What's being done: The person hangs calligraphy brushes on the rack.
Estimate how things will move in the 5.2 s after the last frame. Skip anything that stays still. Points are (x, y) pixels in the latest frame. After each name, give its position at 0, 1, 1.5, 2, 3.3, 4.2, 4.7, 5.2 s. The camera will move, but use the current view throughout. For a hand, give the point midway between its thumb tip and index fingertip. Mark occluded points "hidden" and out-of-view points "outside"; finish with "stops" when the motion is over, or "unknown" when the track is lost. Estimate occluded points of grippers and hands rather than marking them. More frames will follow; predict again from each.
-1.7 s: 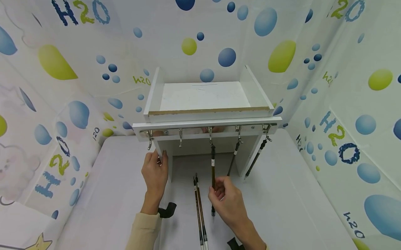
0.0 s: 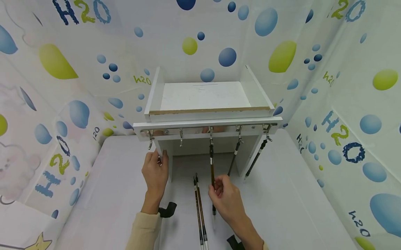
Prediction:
olive-brown calligraphy brush: (212, 183) (211, 170) stops
right hand: (207, 185) (204, 173) (204, 173) (207, 171) (275, 122) (272, 118) stops

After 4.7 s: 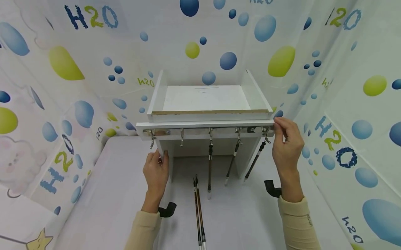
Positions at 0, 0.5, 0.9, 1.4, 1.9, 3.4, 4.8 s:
reddish-brown calligraphy brush: (197, 215) (197, 215) (197, 215) (197, 215) (197, 215) (195, 216) (192, 204)
left hand: (160, 150) (160, 151) (159, 160) (177, 183) (191, 201) (190, 204) (189, 193)

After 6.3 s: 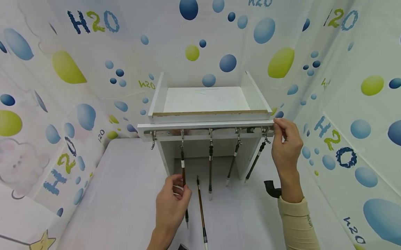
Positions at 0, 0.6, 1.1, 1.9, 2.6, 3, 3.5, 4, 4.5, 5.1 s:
reddish-brown calligraphy brush: (185, 187) (185, 187) (184, 185) (184, 177) (185, 167) stops
left hand: (180, 183) (180, 181) (179, 178) (180, 174) (180, 165) (181, 164) (181, 164) (181, 166) (183, 179) (194, 194)

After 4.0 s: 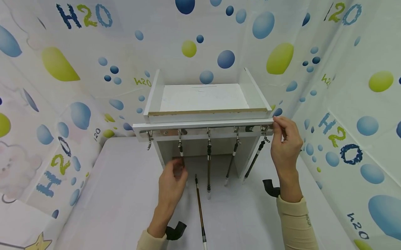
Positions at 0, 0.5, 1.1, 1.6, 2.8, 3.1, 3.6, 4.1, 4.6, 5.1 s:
brown calligraphy brush: (200, 211) (200, 211) (200, 211) (200, 211) (198, 212) (198, 211) (195, 209) (195, 206) (194, 202) (194, 197)
left hand: (179, 166) (181, 179) (192, 194) (193, 197) (193, 197) (193, 196) (193, 194) (192, 191) (192, 187) (192, 185)

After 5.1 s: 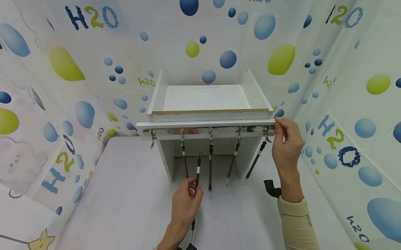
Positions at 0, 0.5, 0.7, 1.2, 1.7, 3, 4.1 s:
brown calligraphy brush: (195, 195) (191, 191) (189, 188) (178, 185) (166, 183) (163, 179) (161, 168)
left hand: (194, 185) (189, 181) (186, 180) (172, 175) (160, 175) (156, 170) (156, 163)

